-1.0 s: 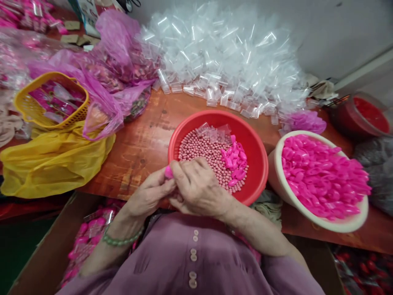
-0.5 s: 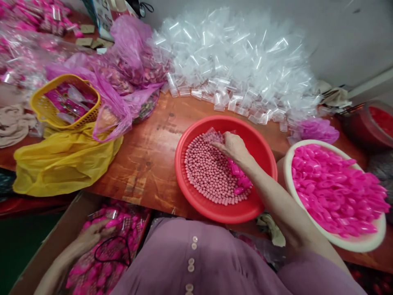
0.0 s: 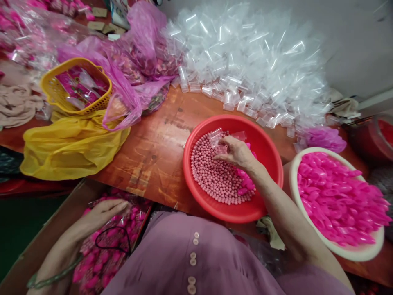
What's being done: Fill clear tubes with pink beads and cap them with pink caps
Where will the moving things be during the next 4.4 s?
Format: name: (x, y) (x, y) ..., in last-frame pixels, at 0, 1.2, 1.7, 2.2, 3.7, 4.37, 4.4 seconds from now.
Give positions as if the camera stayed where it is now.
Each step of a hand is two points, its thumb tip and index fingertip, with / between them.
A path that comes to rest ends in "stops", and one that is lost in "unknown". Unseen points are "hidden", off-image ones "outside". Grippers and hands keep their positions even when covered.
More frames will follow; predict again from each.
clear plastic tube: (222, 148) (216, 162) (221, 158) (225, 164) (217, 165) stops
pink plastic cap: hidden hidden hidden (240, 165) (223, 159) (232, 157) (231, 157)
right hand: (216, 156)/(218, 147) (207, 175)/(204, 160) (222, 173)/(214, 159) (240, 165)/(238, 165) (226, 162)/(220, 156) (234, 160)/(231, 154) (232, 160)/(229, 154)

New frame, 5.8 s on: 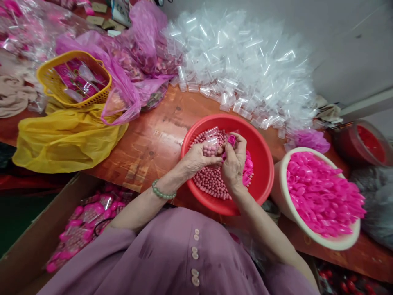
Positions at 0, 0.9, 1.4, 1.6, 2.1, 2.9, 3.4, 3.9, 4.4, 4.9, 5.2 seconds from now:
pink plastic cap: hidden (218, 153) (220, 156) (222, 155) (218, 155) (214, 143) (215, 147) (218, 148) (217, 149) (213, 144) (213, 145)
left hand: (229, 162)/(220, 154) (225, 158)/(213, 152) (224, 160)/(212, 155) (227, 159)/(214, 152) (223, 159)/(211, 154) (227, 161)/(226, 148) (226, 166)/(213, 159) (227, 166)/(215, 161) (223, 167)/(211, 164) (229, 162)/(221, 157) (226, 161)/(217, 162)

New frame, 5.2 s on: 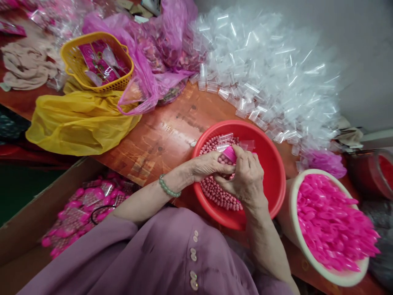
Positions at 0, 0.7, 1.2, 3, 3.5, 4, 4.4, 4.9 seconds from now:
clear plastic tube: (225, 141) (225, 141) (225, 141) (225, 147) (228, 149) (225, 154) (220, 160) (234, 162)
left hand: (244, 174)/(231, 172) (231, 137)/(236, 161) (228, 144)/(227, 158) unknown
right hand: (220, 169)/(229, 144) (218, 167)/(230, 143) (218, 166)/(224, 148) (219, 157)/(216, 148) (232, 155)/(226, 154) (206, 175)/(198, 171) (212, 169)/(205, 159) (233, 171)/(226, 161)

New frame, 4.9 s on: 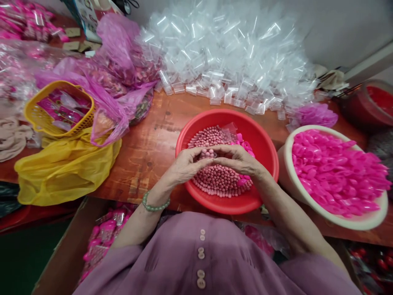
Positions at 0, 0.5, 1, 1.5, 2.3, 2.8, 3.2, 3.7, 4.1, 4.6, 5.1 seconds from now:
clear plastic tube: (208, 153) (209, 156) (209, 156) (210, 150) (208, 150) (208, 148) (203, 143) (204, 146) (207, 144) (210, 150) (208, 149)
pink plastic cap: hidden hidden hidden (234, 148) (233, 142) (221, 145) (216, 144) (215, 153) (218, 147) (218, 133) (211, 138)
pink plastic cap: hidden hidden hidden hidden (239, 145) (236, 135) (236, 137) (235, 139) (235, 139) hidden hidden
left hand: (215, 160)/(215, 156) (217, 163)/(213, 162) (217, 161)/(214, 157) (219, 160)/(218, 152) (220, 162)/(219, 154) (222, 156)/(216, 148) (217, 150)/(211, 143) (212, 154)/(210, 148) (213, 149)/(214, 144) (209, 157)/(219, 148) (216, 154)/(215, 149)
right hand: (213, 162)/(204, 154) (213, 163)/(210, 157) (215, 163)/(214, 158) (235, 140)/(233, 139) (229, 149)/(232, 139) (223, 138)/(229, 131) (226, 139)/(220, 140) (217, 149)/(211, 143) (215, 150)/(213, 139) (216, 134)/(217, 128) (210, 140)/(210, 134)

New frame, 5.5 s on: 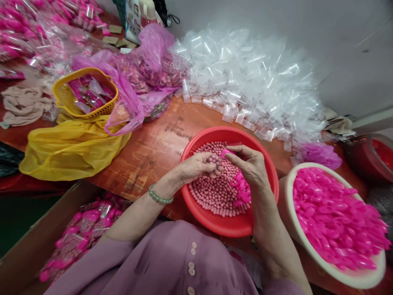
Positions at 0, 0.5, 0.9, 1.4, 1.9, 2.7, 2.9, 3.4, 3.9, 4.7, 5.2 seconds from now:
pink plastic cap: (225, 153) (222, 158) (229, 152) (228, 152) (222, 153) (216, 153) (215, 154) (216, 155) (225, 153) (218, 152) (226, 155)
left hand: (222, 168)/(221, 164) (223, 171)/(221, 167) (224, 172)/(223, 166) (223, 168)/(226, 158) (226, 170)/(223, 167) (223, 165)/(219, 169) (221, 164)/(218, 170) (217, 153)/(219, 162) (211, 139)/(219, 158) (215, 141)/(225, 157) (216, 137)/(236, 164)
right hand: (224, 155)/(225, 149) (222, 160)/(221, 154) (228, 154)/(229, 148) (227, 154)/(231, 147) (222, 154)/(225, 147) (205, 172)/(215, 145) (207, 168)/(213, 147) (203, 173)/(211, 147) (210, 166)/(226, 141) (205, 172)/(215, 144) (210, 174)/(224, 148)

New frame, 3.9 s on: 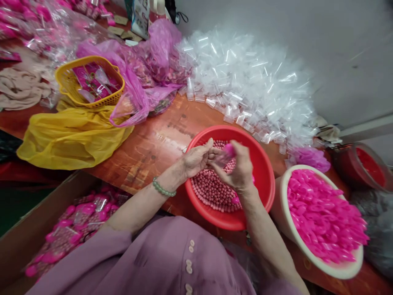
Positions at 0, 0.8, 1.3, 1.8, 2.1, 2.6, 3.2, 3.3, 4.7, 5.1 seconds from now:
clear plastic tube: (222, 159) (217, 161) (224, 163) (225, 164) (223, 165) (118, 199) hidden hidden hidden hidden
pink plastic cap: (229, 150) (221, 149) (230, 152) (229, 154) (225, 154) (125, 193) hidden hidden hidden hidden
left hand: (216, 136)/(223, 155) (220, 138)/(228, 154) (222, 134)/(239, 161) (232, 139)/(236, 160) (229, 137)/(232, 157) (123, 190)/(125, 194) (173, 171)/(175, 170) (205, 172)/(211, 163) (210, 158)/(216, 155) (210, 160)/(218, 144)
right hand: (214, 162)/(231, 139) (208, 168)/(220, 141) (214, 170)/(230, 145) (218, 169)/(229, 146) (213, 169)/(223, 144) (223, 165)/(220, 160) (207, 169)/(208, 170) (206, 165)/(207, 167) (203, 185)/(193, 181) (210, 174)/(206, 161)

